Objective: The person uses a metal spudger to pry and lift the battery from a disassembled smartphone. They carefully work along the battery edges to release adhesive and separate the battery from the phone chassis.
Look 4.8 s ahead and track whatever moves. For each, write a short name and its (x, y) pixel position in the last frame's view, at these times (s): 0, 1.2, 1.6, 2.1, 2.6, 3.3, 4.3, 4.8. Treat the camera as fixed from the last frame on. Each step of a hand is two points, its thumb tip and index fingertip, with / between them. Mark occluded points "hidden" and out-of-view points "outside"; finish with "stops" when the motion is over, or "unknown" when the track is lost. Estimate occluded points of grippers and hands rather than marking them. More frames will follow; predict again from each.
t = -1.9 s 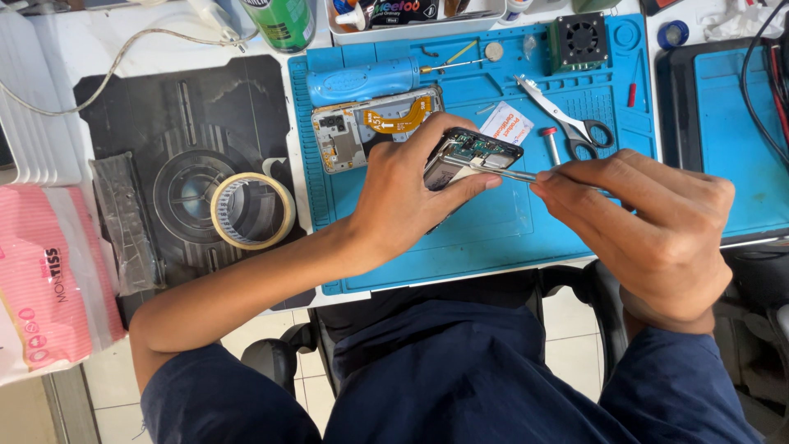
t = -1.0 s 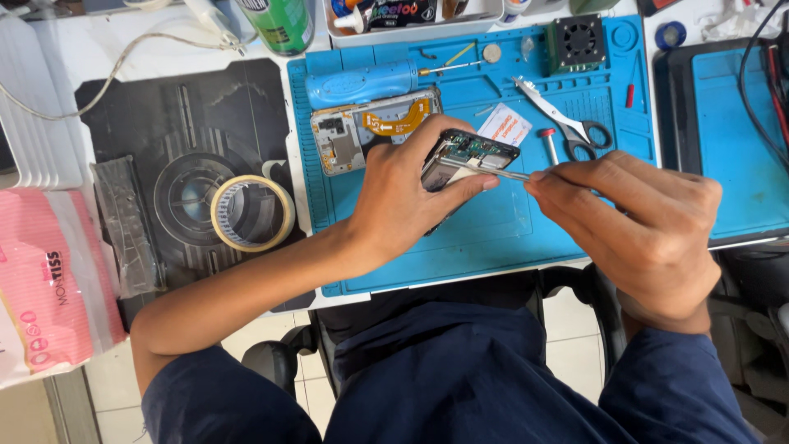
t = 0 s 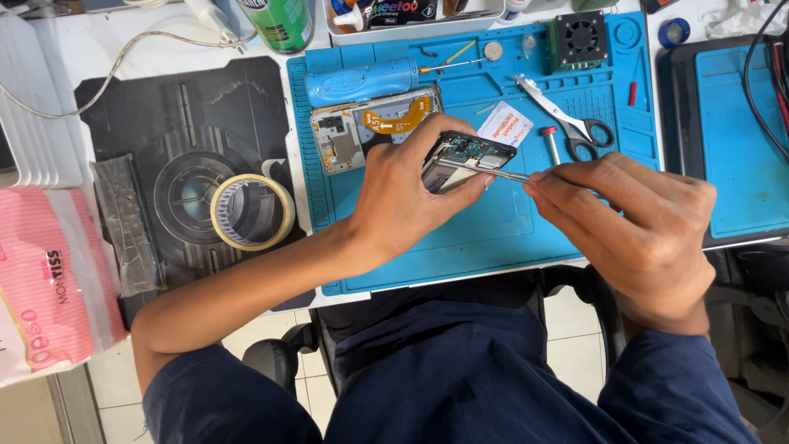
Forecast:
opened smartphone: (457, 169) (455, 170) (455, 169) (455, 170) (455, 170) (455, 169) (454, 171) (438, 167)
metal tweezers (prying tool): (520, 178) (516, 178) (516, 178) (514, 177) (515, 178) (513, 177) (517, 172) (544, 202)
left hand: (488, 179)/(468, 136) (488, 180)/(469, 132) (488, 179)/(467, 132) (488, 179)/(469, 134) (487, 179)/(468, 131) (486, 178)/(465, 133) (481, 178)/(466, 136) (482, 160)/(446, 98)
right hand: (530, 191)/(541, 182) (527, 192)/(535, 183) (531, 193)/(530, 179) (522, 187)/(536, 180) (526, 193)/(533, 181) (524, 190)/(533, 181) (522, 178)/(538, 165) (557, 198)/(539, 177)

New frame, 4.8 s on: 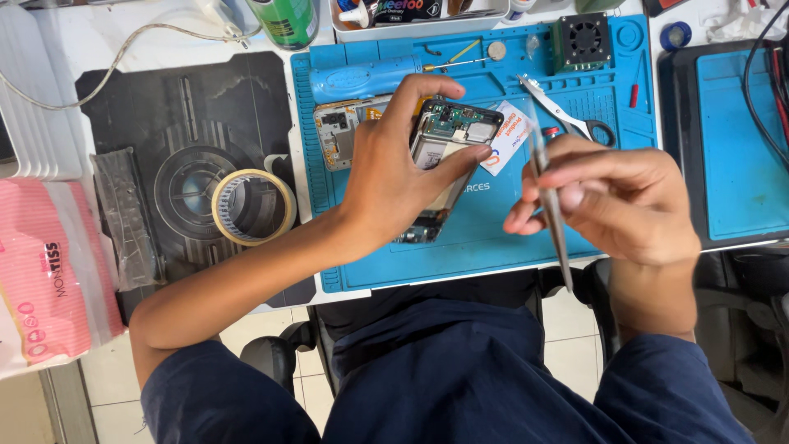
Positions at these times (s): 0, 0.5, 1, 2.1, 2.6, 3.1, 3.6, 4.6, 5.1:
metal tweezers (prying tool): (550, 197) (590, 154) (586, 150) (582, 157) (579, 155) (580, 156) (579, 156) (571, 163) (576, 157)
left hand: (488, 155)/(453, 91) (493, 163)/(467, 100) stops
right hand: (562, 193)/(545, 172) (553, 175)/(539, 136) (520, 139)/(525, 150) (504, 150)/(514, 149) (498, 156)/(510, 149) (501, 159)/(511, 146) (497, 159)/(509, 146) (492, 158)/(509, 151) (510, 152)/(511, 152)

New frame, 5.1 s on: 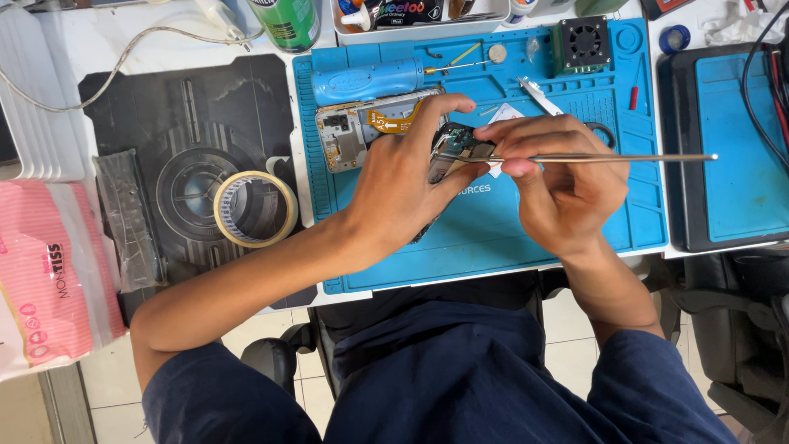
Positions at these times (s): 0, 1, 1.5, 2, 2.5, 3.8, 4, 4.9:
metal tweezers (prying tool): (574, 158) (566, 195) (567, 200) (569, 200) (579, 174) (572, 133) (581, 145) (586, 150)
right hand: (509, 153)/(510, 154) (511, 177)/(522, 166) (508, 193)/(520, 170) (506, 192)/(520, 166) (494, 161)/(512, 150) (481, 144)/(500, 135) (494, 142)/(512, 137) (503, 153)/(516, 137)

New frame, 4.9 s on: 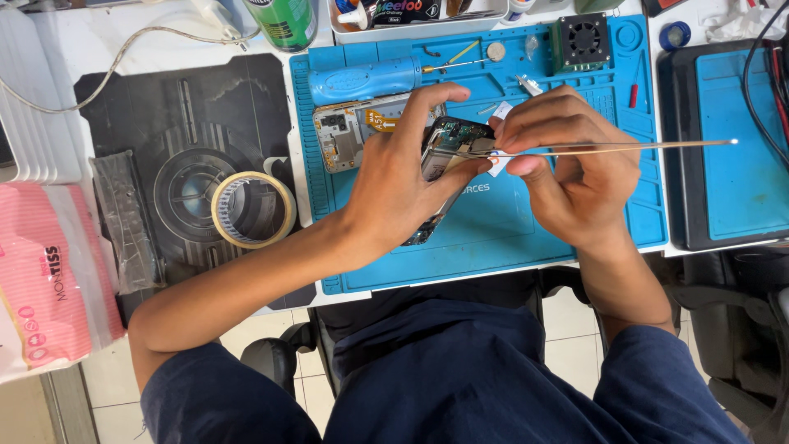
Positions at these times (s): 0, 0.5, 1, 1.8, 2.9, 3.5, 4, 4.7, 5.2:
metal tweezers (prying tool): (584, 148) (581, 143) (584, 140) (572, 179) (576, 168) (602, 152) (613, 183) (607, 185) (598, 194)
left hand: (485, 168)/(459, 96) (489, 167)/(460, 95) (489, 165)/(462, 93) (482, 164)/(461, 92) (485, 164)/(461, 93) (496, 176)/(462, 87) (498, 186)/(467, 94) stops
right hand: (501, 152)/(514, 136) (497, 153)/(512, 136) (501, 150)/(514, 134) (485, 163)/(504, 151) (493, 149)/(510, 144) (525, 157)/(538, 135) (542, 192)/(555, 158) (532, 192)/(547, 158) (520, 196)/(540, 162)

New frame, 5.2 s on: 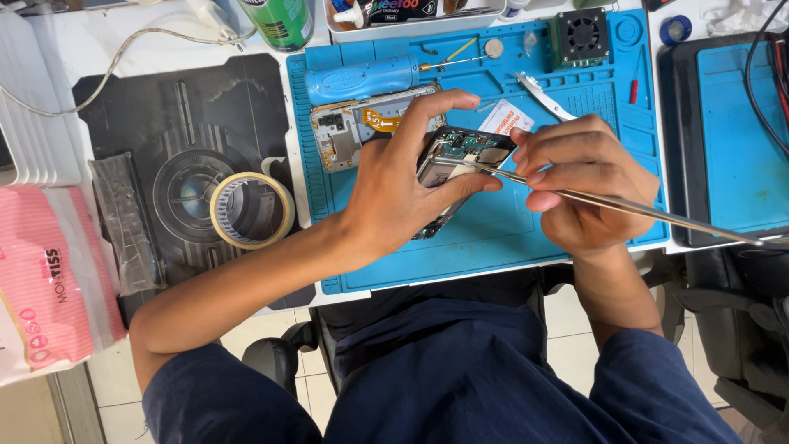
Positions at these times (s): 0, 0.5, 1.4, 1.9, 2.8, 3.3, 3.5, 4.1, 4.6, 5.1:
metal tweezers (prying tool): (598, 201) (594, 208) (598, 199) (579, 219) (523, 252) (537, 247) (542, 245) (558, 242) stops
left hand: (495, 187)/(464, 99) (497, 187)/(465, 98) (495, 185)/(463, 97) (486, 172)/(458, 94) (479, 172)/(458, 91) (478, 170)/(457, 90) (481, 174)/(459, 93) stops
right hand: (518, 203)/(539, 168) (520, 200)/(540, 175) (539, 206)/(548, 169) (500, 211)/(527, 179) (461, 213)/(485, 197) (473, 217)/(491, 201) (477, 217)/(494, 200) (491, 220)/(512, 199) (490, 223)/(513, 198) (488, 213)/(511, 195)

